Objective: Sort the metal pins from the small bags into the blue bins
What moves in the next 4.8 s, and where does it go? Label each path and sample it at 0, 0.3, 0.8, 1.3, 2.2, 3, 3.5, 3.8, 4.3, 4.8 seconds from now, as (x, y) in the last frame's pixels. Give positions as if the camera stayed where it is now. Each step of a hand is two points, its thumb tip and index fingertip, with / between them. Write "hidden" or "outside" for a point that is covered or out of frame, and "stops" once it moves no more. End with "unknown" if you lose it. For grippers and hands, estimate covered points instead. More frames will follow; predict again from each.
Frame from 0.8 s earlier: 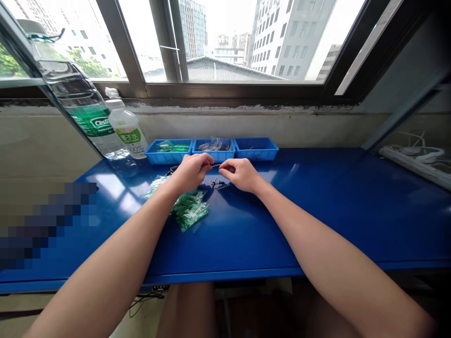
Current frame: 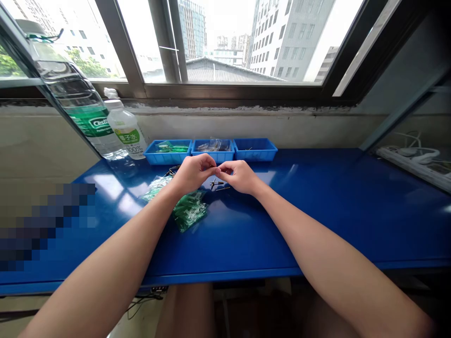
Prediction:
metal pin: (217, 168) (218, 167) (257, 142) hidden hidden hidden hidden hidden hidden hidden
metal pin: (213, 186) (213, 186) (213, 186) (218, 181) (218, 169) (217, 167) (249, 146) (252, 148) hidden hidden
metal pin: (219, 183) (219, 183) (219, 183) (219, 183) (219, 183) (219, 183) (219, 183) (219, 183) (219, 178) (221, 167)
left hand: (220, 170)/(215, 169) (219, 167)/(215, 167) (211, 176)/(216, 176) (216, 179)/(216, 178) (219, 173)/(217, 176) (219, 165)/(216, 169) (203, 164)/(205, 164) (215, 176)/(221, 176) (217, 176)/(217, 179) (216, 171)/(222, 166)
right hand: (214, 172)/(215, 176) (218, 172)/(217, 176) (255, 144)/(255, 152) (253, 144)/(251, 152) (219, 169)/(218, 167) (216, 174)/(217, 173) (247, 151)/(249, 154) (253, 149)/(257, 156) (237, 154)/(241, 161) (222, 172)/(221, 171)

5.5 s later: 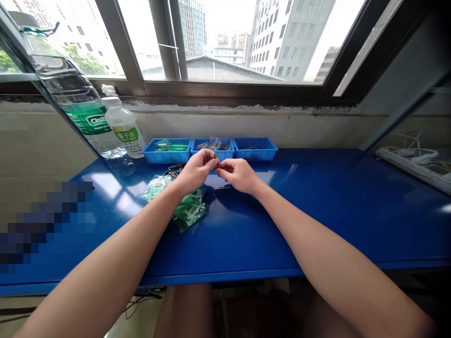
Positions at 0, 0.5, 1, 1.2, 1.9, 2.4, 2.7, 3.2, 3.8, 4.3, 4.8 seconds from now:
metal pin: (218, 162) (236, 150) (251, 149) hidden hidden hidden hidden hidden hidden hidden hidden
metal pin: (223, 188) (223, 188) (223, 188) (225, 188) (219, 164) (218, 165) (219, 159) (258, 145) hidden hidden hidden
metal pin: hidden hidden hidden hidden hidden hidden hidden hidden (200, 167) (202, 151) (217, 166)
left hand: (218, 160)/(215, 160) (208, 155)/(207, 150) (224, 184)/(223, 184) (225, 187)/(225, 189) (214, 167)/(223, 163) (220, 165)/(217, 164) (213, 158)/(211, 152) (194, 164)/(196, 164) (197, 167)/(197, 170) (206, 156)/(207, 151) (220, 167)/(216, 164)
right hand: (216, 171)/(216, 174) (231, 157)/(232, 160) (250, 152)/(248, 156) (250, 150)/(249, 157) (234, 158)/(235, 164) (216, 168)/(216, 172) (222, 163)/(223, 168) (260, 148)/(261, 152) (252, 147)/(255, 155) (223, 164)/(226, 169) (214, 171)/(217, 179)

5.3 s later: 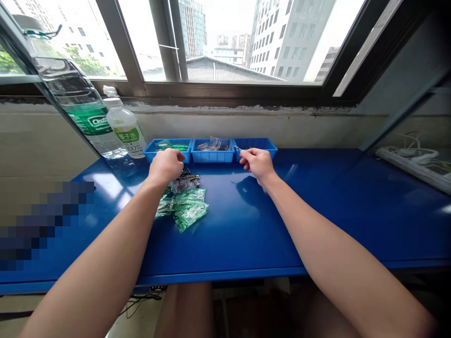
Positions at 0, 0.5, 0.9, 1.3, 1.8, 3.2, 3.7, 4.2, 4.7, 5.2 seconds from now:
metal pin: hidden hidden hidden hidden (190, 169) (218, 159) (251, 149) hidden hidden hidden
left hand: (178, 167)/(184, 160) (178, 170)/(183, 166) (183, 173)/(186, 172) (183, 177)/(187, 178) (183, 177)/(187, 177) (215, 161)/(214, 157) (195, 161)/(195, 162) (179, 162)/(180, 160) (175, 170)/(176, 165) (177, 171)/(177, 170)
right hand: (241, 152)/(241, 158) (253, 149)/(252, 156) (250, 149)/(250, 158) (245, 152)/(245, 160) (238, 156)/(240, 165) (222, 164)/(224, 169) (254, 149)/(254, 154) (253, 151)/(252, 154) (248, 154)/(248, 158) (247, 155)/(246, 159)

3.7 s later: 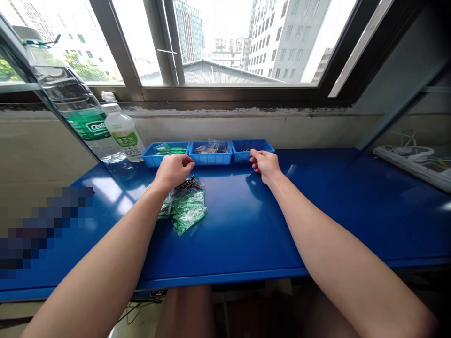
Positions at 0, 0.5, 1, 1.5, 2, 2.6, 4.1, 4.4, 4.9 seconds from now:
left hand: (193, 164)/(193, 165) (177, 165)/(179, 163) (174, 173)/(175, 168) (175, 174)/(176, 173) (209, 172)/(211, 174) (214, 169)/(213, 168) (196, 178)/(191, 181) (196, 173)/(192, 177) (214, 172)/(213, 174)
right hand: (251, 150)/(252, 156) (250, 153)/(249, 156) (246, 156)/(246, 160) (245, 157)/(244, 161) (215, 174)/(211, 174) (219, 173)/(219, 177) (244, 151)/(244, 160) (232, 160)/(235, 168) (212, 176)/(213, 177)

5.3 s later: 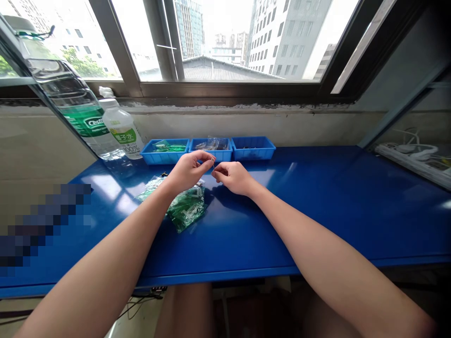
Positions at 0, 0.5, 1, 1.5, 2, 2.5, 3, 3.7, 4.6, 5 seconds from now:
metal pin: (214, 164) (228, 155) (251, 147) hidden hidden hidden hidden hidden hidden hidden
metal pin: hidden hidden hidden hidden (201, 162) (212, 166) (214, 164) (225, 158) hidden hidden
left hand: (215, 161)/(214, 164) (205, 163)/(203, 161) (196, 174)/(192, 176) (192, 178)/(194, 177) (199, 161)/(201, 162) (214, 161)/(214, 162) (214, 159)/(211, 163) (212, 155)/(206, 161) (210, 167)/(205, 171) (201, 182)/(197, 181)
right hand: (213, 172)/(217, 180) (226, 157)/(226, 166) (250, 148)/(248, 157) (253, 145)/(251, 152) (239, 152)/(238, 158) (213, 170)/(215, 174) (214, 168)/(216, 176) (226, 158)/(225, 165) (250, 148)/(249, 152) (246, 153)/(246, 156)

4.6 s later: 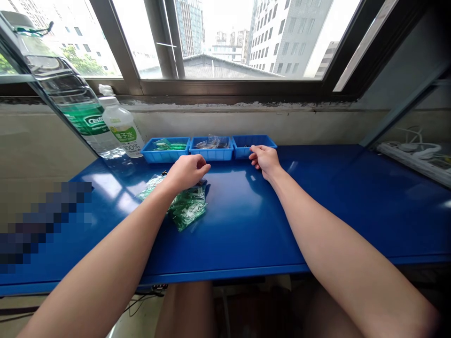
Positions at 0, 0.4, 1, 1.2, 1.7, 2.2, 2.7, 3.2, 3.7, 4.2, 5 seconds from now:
metal pin: hidden hidden hidden hidden (214, 162) (217, 162) (252, 141) hidden hidden hidden hidden
left hand: (211, 166)/(206, 170) (202, 180)/(197, 180) (197, 180)/(198, 180) (197, 171)/(202, 171) (216, 160)/(213, 160) (217, 157)/(209, 161) (198, 168)/(197, 170) (197, 175)/(194, 176) (193, 179)/(193, 175) (190, 180)/(193, 178) (219, 163)/(214, 165)
right hand: (251, 146)/(250, 151) (247, 151)/(247, 155) (240, 155)/(240, 159) (235, 156)/(235, 161) (216, 164)/(215, 168) (218, 166)/(219, 170) (251, 144)/(251, 151) (250, 145)/(250, 148) (238, 153)/(239, 157) (234, 158)/(235, 164) (216, 168)/(216, 173)

